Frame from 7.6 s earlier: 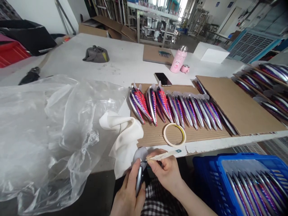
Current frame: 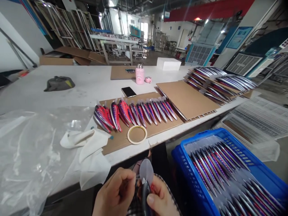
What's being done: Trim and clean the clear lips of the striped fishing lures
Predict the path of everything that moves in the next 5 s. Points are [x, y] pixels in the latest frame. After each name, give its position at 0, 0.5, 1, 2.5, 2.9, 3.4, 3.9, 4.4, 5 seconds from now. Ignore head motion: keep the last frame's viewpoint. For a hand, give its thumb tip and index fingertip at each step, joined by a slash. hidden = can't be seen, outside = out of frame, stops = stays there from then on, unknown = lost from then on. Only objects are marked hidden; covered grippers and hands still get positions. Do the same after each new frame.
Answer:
striped fishing lure with clear lip: [146, 193] [145, 194] [146, 192] [146, 192] [145, 190] [143, 191] [142, 189] stops
left hand: [134, 181]/[135, 183] [136, 182]/[135, 183] [137, 185]/[138, 188] [136, 179]/[139, 178] [131, 180]/[137, 177] [133, 180]/[136, 179] [126, 178]/[134, 176] [135, 180]/[136, 177] [133, 180]/[134, 178]
right hand: [151, 201]/[138, 186] [152, 203]/[136, 185] [145, 202]/[136, 184] [142, 194]/[135, 180] [138, 191]/[134, 181] [137, 196]/[133, 184] [135, 190]/[133, 181] [138, 193]/[134, 180] [139, 197]/[134, 182]

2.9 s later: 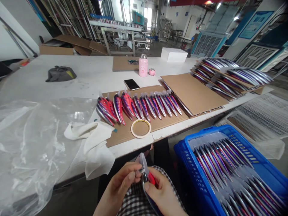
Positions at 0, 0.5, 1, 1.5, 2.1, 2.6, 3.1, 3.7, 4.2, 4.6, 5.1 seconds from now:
left hand: [135, 173]/[141, 170] [137, 172]/[140, 172] [130, 171]/[138, 168] [138, 172]/[140, 169] [136, 173]/[138, 170] [138, 174]/[141, 173] [141, 177]/[143, 175] [142, 172]/[144, 171] [140, 171]/[143, 168] stops
right hand: [142, 184]/[138, 174] [141, 188]/[137, 176] [139, 183]/[137, 174] [142, 185]/[137, 173] [143, 189]/[138, 175] [143, 190]/[137, 176] [145, 179]/[143, 180] [145, 179]/[142, 172] [145, 179]/[142, 167] [143, 182]/[141, 170] [143, 184]/[141, 169]

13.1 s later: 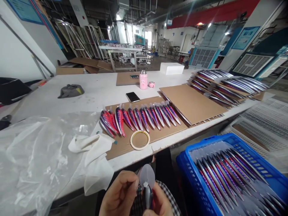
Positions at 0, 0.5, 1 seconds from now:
right hand: outside/[143, 181] [140, 214]/[145, 180] outside/[143, 183]

